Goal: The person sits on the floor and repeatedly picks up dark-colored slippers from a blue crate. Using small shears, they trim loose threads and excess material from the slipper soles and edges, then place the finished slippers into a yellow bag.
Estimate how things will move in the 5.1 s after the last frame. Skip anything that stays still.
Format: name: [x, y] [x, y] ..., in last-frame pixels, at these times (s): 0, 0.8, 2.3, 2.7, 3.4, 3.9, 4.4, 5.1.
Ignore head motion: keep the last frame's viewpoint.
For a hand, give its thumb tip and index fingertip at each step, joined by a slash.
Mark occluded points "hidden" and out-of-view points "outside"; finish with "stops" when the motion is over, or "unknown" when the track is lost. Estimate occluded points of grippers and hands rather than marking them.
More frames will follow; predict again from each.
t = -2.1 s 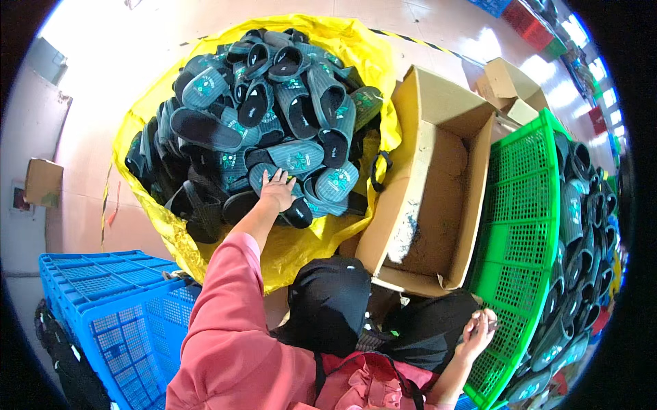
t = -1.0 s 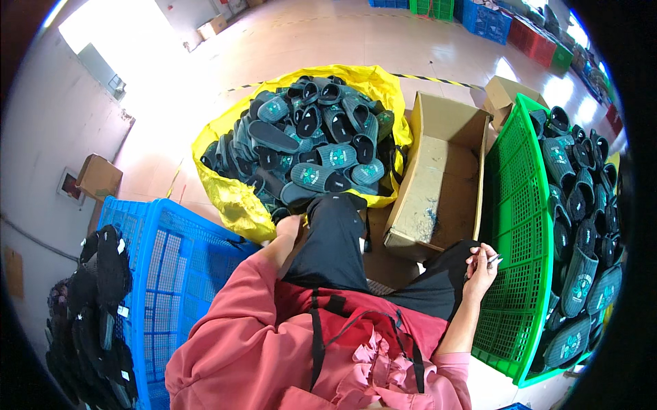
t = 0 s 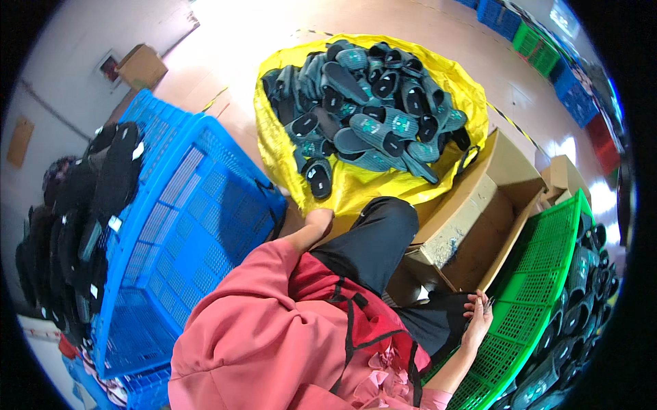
small metal thread shears: [489, 304] [485, 274] [482, 278] [480, 277] [486, 303] [480, 306] [438, 298] [421, 301]
yellow bag of slippers: [368, 121] [379, 111] stops
blue plastic crate: [180, 231] [172, 237] [202, 233] [194, 225] [245, 154] stops
dark green slipper with black fleece lining: [118, 169] [118, 169] [118, 169] [118, 169] [180, 95] [386, 221] [413, 288] [407, 287]
left hand: [330, 218]/[328, 218] [128, 269]/[118, 255] [201, 188]/[195, 179] [197, 183]/[195, 183] [184, 92]/[187, 99] [383, 191]/[387, 167] [435, 268]/[447, 261] [446, 257]/[443, 257]
right hand: [480, 298]/[478, 290] [472, 273]/[469, 271] [469, 277]/[467, 270] [468, 271]/[466, 266] [474, 297]/[471, 290] [466, 295]/[466, 283] [425, 284]/[430, 276] [405, 289]/[411, 289]

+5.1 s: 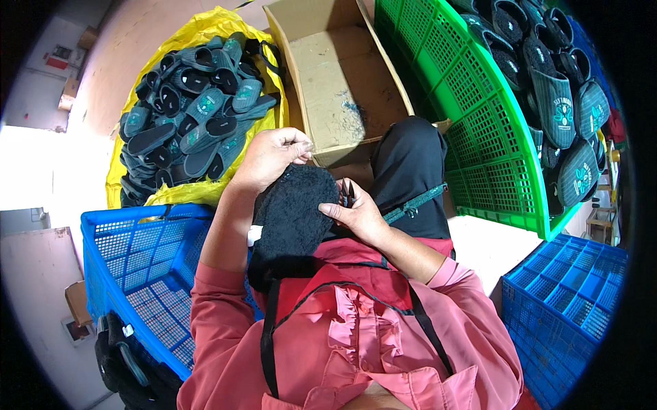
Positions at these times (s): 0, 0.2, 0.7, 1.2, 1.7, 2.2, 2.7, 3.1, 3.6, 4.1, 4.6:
small metal thread shears: [348, 194] [348, 194] [352, 189] [361, 183] [343, 184] [337, 180] [346, 177] [354, 168] [361, 167] [338, 181] [335, 179]
dark green slipper with black fleece lining: [294, 222] [294, 223] [298, 220] [297, 225] [302, 221] [304, 220] stops
left hand: [310, 146]/[311, 148] [320, 167]/[319, 164] [321, 162]/[320, 161] [326, 172]/[320, 171] [329, 166]/[325, 165] [330, 167]/[328, 166] [326, 159]/[321, 164] [329, 157]/[326, 161] [328, 170]/[329, 170] [326, 167]/[325, 169] [323, 147]/[324, 153]
right hand: [320, 207]/[329, 197] [319, 208]/[329, 198] [326, 208]/[333, 200] [338, 199]/[334, 196] [349, 181]/[347, 190] [339, 180]/[344, 188] [351, 180]/[346, 182] [339, 179]/[341, 183] [345, 171]/[344, 176] [343, 182]/[341, 193] [335, 180]/[337, 187]

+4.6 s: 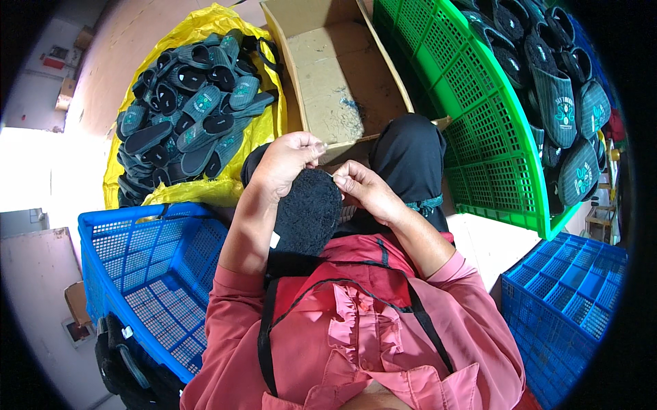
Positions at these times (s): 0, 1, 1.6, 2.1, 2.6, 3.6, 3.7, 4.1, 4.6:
small metal thread shears: [335, 177] [345, 175] [340, 172] [343, 174] [342, 174] [365, 169] [366, 167] [406, 147] [405, 131]
dark green slipper with black fleece lining: [305, 215] [307, 221] [314, 220] [318, 220] [319, 219] [321, 217] [322, 216] [327, 165] [336, 156]
left hand: [322, 144]/[323, 151] [318, 164]/[318, 168] [330, 166]/[330, 172] [332, 166]/[331, 169] [335, 165]/[334, 168] [330, 92]/[330, 87] [328, 95]/[327, 89] [307, 156]/[314, 143] [307, 178]/[318, 141]
right hand: [334, 179]/[336, 185] [332, 192]/[333, 180] [347, 176]/[340, 177] [348, 179]/[343, 178] [348, 178]/[344, 177] [355, 193]/[353, 177] [356, 191]/[354, 174] [379, 157]/[380, 141] [394, 131]/[386, 136]

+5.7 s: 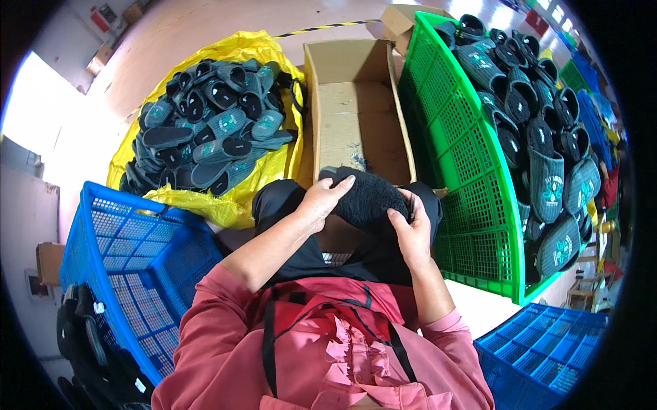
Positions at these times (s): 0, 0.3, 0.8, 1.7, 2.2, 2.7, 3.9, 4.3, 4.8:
small metal thread shears: [410, 208] [379, 206] [332, 203] [329, 189] [330, 192] [331, 201] [316, 192] [322, 181] [315, 183]
dark green slipper with black fleece lining: [364, 201] [332, 228] [307, 227] [303, 219] [305, 223] [296, 214] [287, 218] [289, 215] [287, 196]
left hand: [353, 178]/[350, 184] [323, 200]/[329, 209] [301, 200]/[296, 193] [306, 242]/[286, 222] [306, 242]/[286, 230] [282, 225]/[273, 215] [287, 235]/[285, 207] [295, 227]/[298, 198] [292, 190]/[290, 188]
right hand: [388, 209]/[396, 193] [339, 230]/[352, 206] [314, 220]/[321, 205] [311, 200]/[312, 192] [310, 204]/[313, 194] [309, 202]/[316, 198] [304, 203]/[308, 194] [313, 191]/[312, 187] [306, 191]/[302, 183]

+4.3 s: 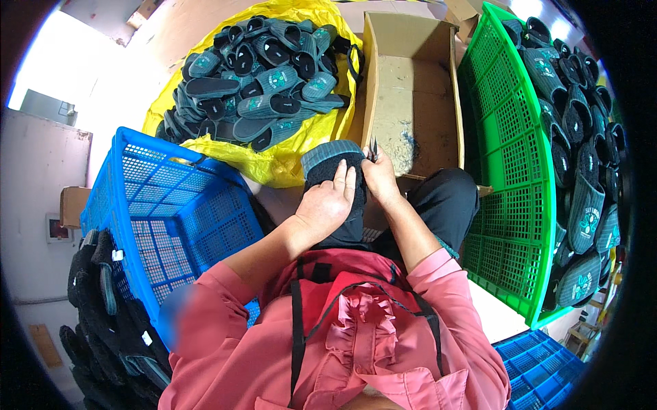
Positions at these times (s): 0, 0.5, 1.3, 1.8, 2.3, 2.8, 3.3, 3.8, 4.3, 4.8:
small metal thread shears: [373, 153] [366, 154] [370, 149] [365, 156] [368, 162] [406, 160] [380, 162] [383, 160] [384, 161] [420, 140]
dark green slipper with black fleece lining: [334, 182] [334, 162] [339, 150] [335, 155] [346, 137] [348, 146] [351, 147] [353, 148] [353, 149] [363, 164]
left hand: [338, 196]/[347, 166] [341, 157]/[338, 154] [349, 160]/[346, 159] [344, 181]/[345, 164] [370, 140]/[368, 130] [371, 136]/[369, 128] [373, 144]/[370, 135] [375, 145]/[372, 139] [373, 149]/[371, 142] [389, 165]/[393, 149]
right hand: [361, 162]/[361, 157] [355, 160]/[352, 152] [361, 158]/[361, 154] [356, 164]/[356, 159] [361, 171]/[362, 165] [394, 162]/[386, 153] [371, 167]/[378, 160] [373, 163]/[379, 159] [388, 157]/[389, 157] [412, 141]/[404, 144]

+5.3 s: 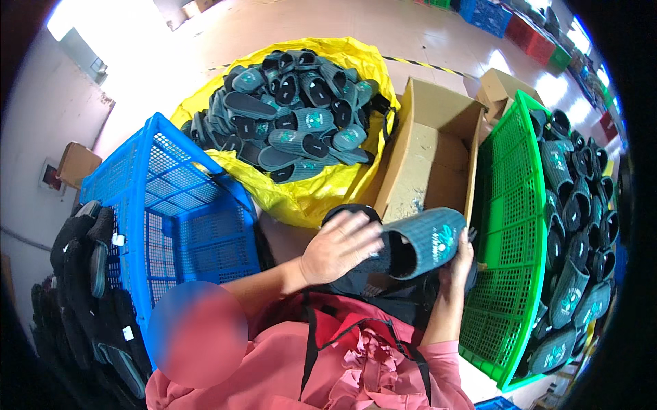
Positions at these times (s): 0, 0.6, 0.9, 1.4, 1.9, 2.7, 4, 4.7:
small metal thread shears: [471, 235] [452, 239] [450, 238] [451, 235] [450, 237] [451, 236] [411, 255] [411, 246]
dark green slipper with black fleece lining: [406, 246] [313, 104] hidden hidden hidden hidden hidden hidden
black fleece slipper: hidden hidden hidden [78, 289] [64, 255] [74, 240] [343, 251] [348, 247]
left hand: [364, 256]/[375, 237] [299, 162]/[306, 155] [312, 202]/[315, 183] [131, 235]/[96, 211] [66, 256]/[57, 242] [99, 218]/[89, 190] [361, 246]/[391, 188] [373, 236]/[393, 220]
right hand: [462, 230]/[451, 225] [451, 229]/[439, 229] [445, 231]/[437, 228] [442, 230]/[436, 225] [441, 233]/[435, 227] [441, 231]/[436, 226] [388, 263]/[395, 237] [390, 238]/[395, 235]

